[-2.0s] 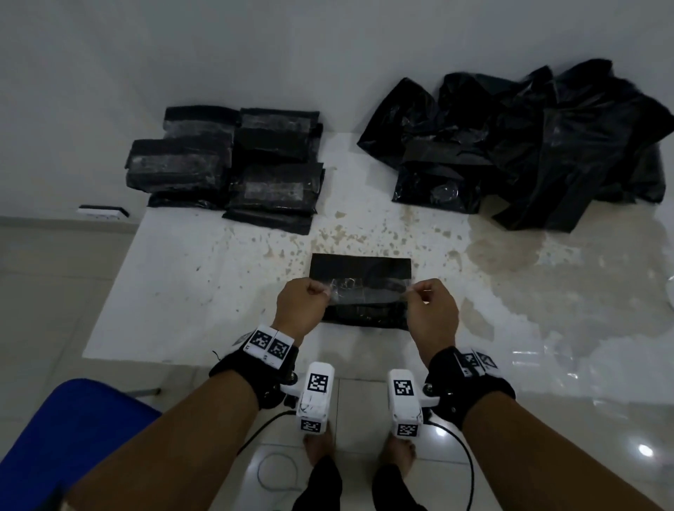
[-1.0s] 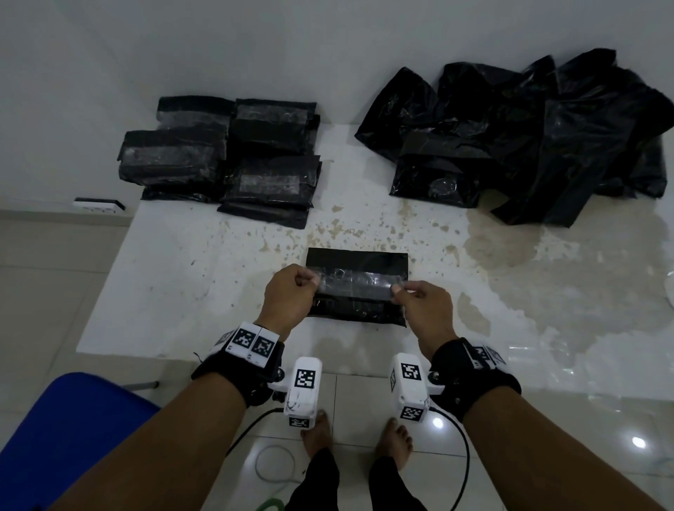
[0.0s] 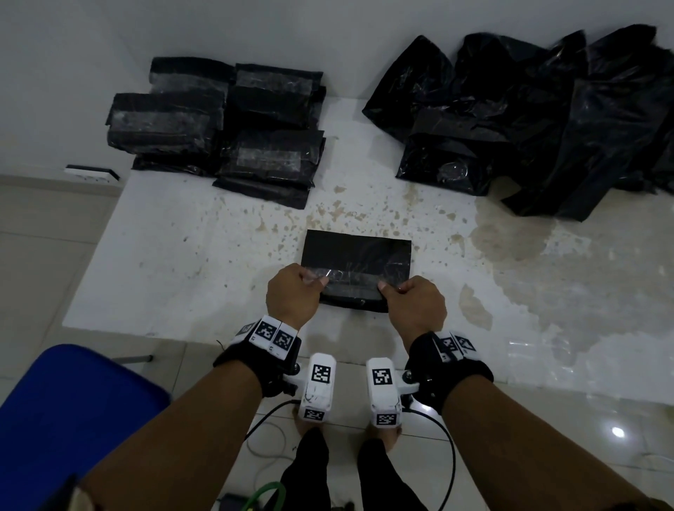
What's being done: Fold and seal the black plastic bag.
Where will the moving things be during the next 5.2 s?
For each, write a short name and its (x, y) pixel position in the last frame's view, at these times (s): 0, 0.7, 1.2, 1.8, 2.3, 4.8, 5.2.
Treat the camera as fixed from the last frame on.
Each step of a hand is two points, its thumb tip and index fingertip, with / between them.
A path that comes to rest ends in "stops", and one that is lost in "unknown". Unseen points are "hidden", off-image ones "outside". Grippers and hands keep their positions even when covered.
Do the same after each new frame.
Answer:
folded black plastic bag: (356, 270) (356, 271) (357, 271) (358, 273) (365, 269) (166, 125) (166, 127)
clear tape strip: (353, 283) (350, 285) (351, 286) (356, 286) (360, 283) (160, 127) (162, 130)
left hand: (323, 276)/(314, 280) (314, 275)/(301, 279) (318, 262)/(304, 292) (327, 275)/(308, 293) (327, 274)/(323, 288) (155, 141)/(114, 139) (180, 141)/(136, 170)
right hand: (383, 280)/(398, 294) (379, 286)/(411, 295) (380, 287)/(404, 309) (396, 274)/(414, 314) (393, 282)/(430, 299) (216, 93)/(210, 88) (276, 125)/(274, 128)

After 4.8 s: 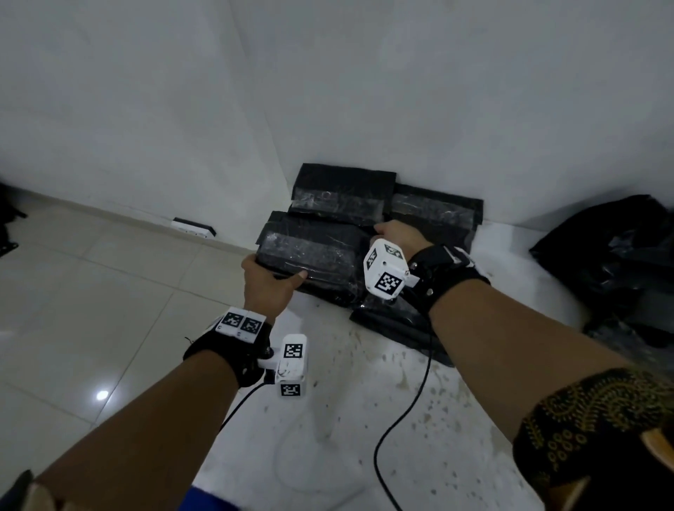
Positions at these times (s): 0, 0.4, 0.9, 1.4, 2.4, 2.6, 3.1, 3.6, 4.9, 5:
black plastic bag: (595, 244) (595, 244) (595, 244) (595, 243) (563, 212) (567, 209) (596, 299) (626, 385) (523, 451) (504, 463)
left hand: (304, 272)/(260, 261) (338, 286)/(275, 296) (524, 363)/(513, 365) (548, 371)/(531, 370) (530, 319)/(491, 299) (557, 308)/(472, 240) (574, 352)/(557, 325) (629, 414)/(641, 389) (508, 411)/(510, 412) (485, 420)/(489, 421)
right hand: (378, 229)/(378, 231) (447, 279)/(451, 289) (648, 348)/(657, 361) (632, 263)/(669, 221) (666, 194)/(661, 191) outside outside outside (592, 505)/(576, 487) (561, 509)/(550, 493)

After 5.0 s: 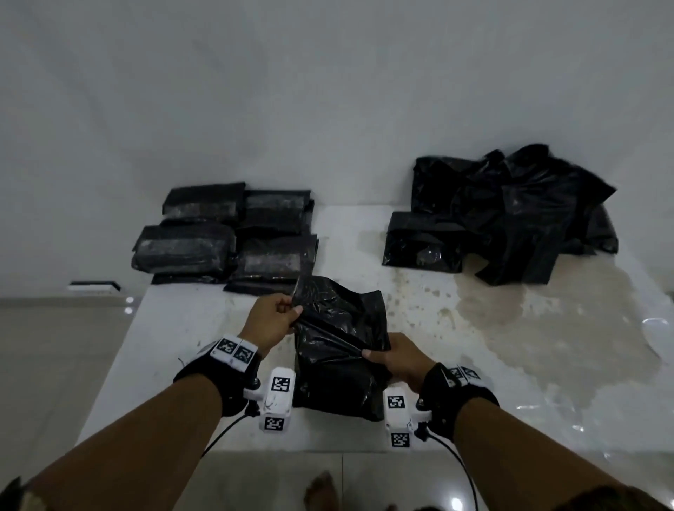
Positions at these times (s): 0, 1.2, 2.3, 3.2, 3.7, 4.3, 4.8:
black plastic bag: (339, 350) (331, 341) (328, 344) (328, 340) (330, 334) (326, 327) (328, 346)
left hand: (298, 307)/(301, 308) (302, 291)/(301, 295) (292, 328)/(291, 333) (290, 321)/(288, 316) (291, 304)/(292, 298) (289, 295)/(295, 284) (276, 328)/(287, 325)
right hand: (361, 353)/(360, 350) (367, 297)/(372, 305) (362, 329)/(367, 332) (359, 320)/(362, 320) (372, 305)/(374, 306) (376, 302)/(375, 300) (381, 313)/(376, 316)

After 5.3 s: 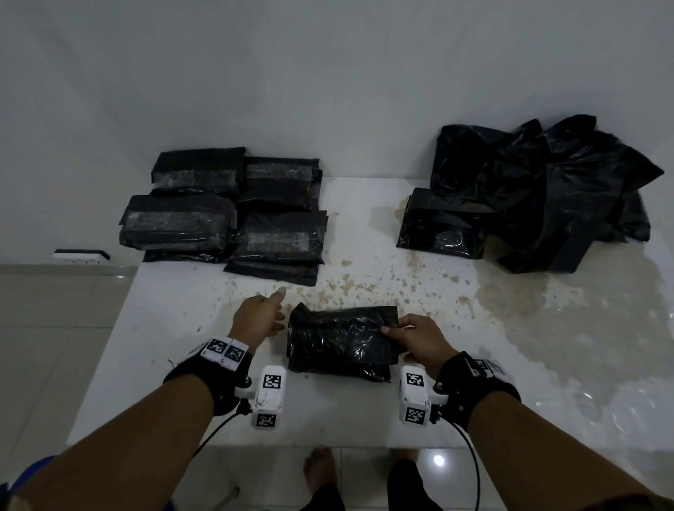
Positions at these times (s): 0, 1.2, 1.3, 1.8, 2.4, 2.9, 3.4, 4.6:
left hand: (287, 292)/(284, 310) (310, 321)/(297, 309) (306, 317)/(297, 308) (309, 322)/(302, 315) (318, 324)/(306, 328) (318, 302)/(296, 288) (317, 304)/(314, 297) (319, 288)/(313, 282)
right hand: (381, 327)/(394, 334) (381, 326)/(393, 337) (384, 317)/(399, 332) (374, 332)/(398, 343) (377, 330)/(392, 352) (392, 311)/(402, 329) (370, 306)/(374, 302) (367, 296)/(371, 300)

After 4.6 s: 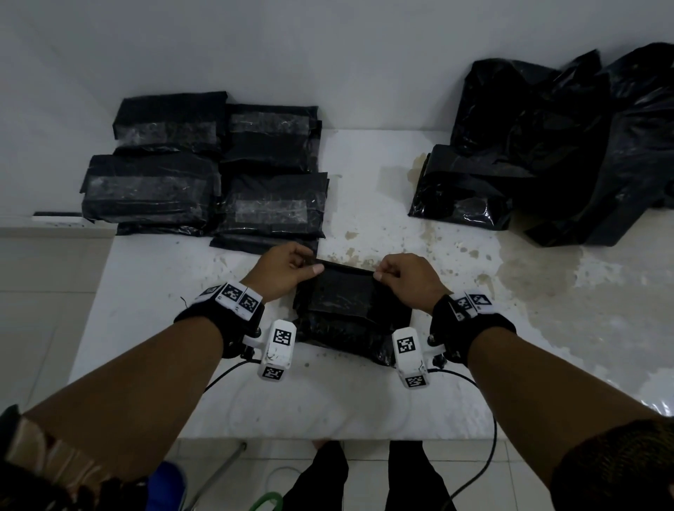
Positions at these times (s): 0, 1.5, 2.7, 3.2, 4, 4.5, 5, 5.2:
black plastic bag: (349, 312) (350, 308) (386, 339) stops
left hand: (319, 267)/(313, 259) (307, 243)/(309, 255) (364, 362)/(342, 318) (355, 338)/(344, 329) (362, 345)/(337, 331) (361, 346)/(338, 340) (361, 348)/(342, 350) (362, 348)/(347, 353)
right hand: (375, 275)/(379, 280) (379, 274)/(383, 279) (416, 333)/(430, 336) (420, 333)/(427, 340) (415, 346)/(425, 352) (458, 349)/(478, 362) (558, 380)/(565, 370) (578, 395)/(587, 382)

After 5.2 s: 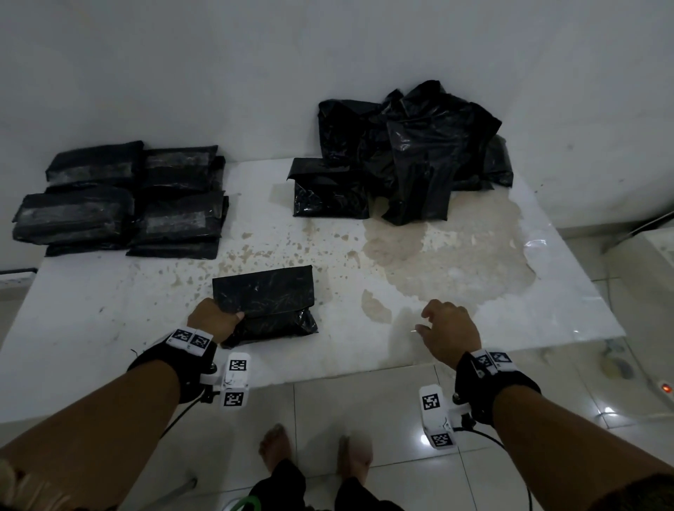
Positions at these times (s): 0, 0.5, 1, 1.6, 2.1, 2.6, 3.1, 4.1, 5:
clear tape strip: hidden hidden hidden hidden (423, 312) (416, 303) (413, 294) (382, 251) (239, 262)
left hand: (243, 313)/(232, 319) (243, 314)/(233, 320) (243, 313)/(231, 321) (243, 313)/(231, 321) (244, 312)/(230, 317) (242, 311)/(226, 318) (240, 313)/(225, 321) (244, 317)/(206, 288) (213, 279)/(237, 291)
right hand: (416, 325)/(425, 315) (414, 332)/(418, 316) (417, 376)/(419, 344) (415, 324)/(415, 321) (412, 298)/(410, 300) (409, 288)/(411, 279) (410, 279)/(407, 281) (381, 225)/(379, 226) (247, 221)/(247, 223)

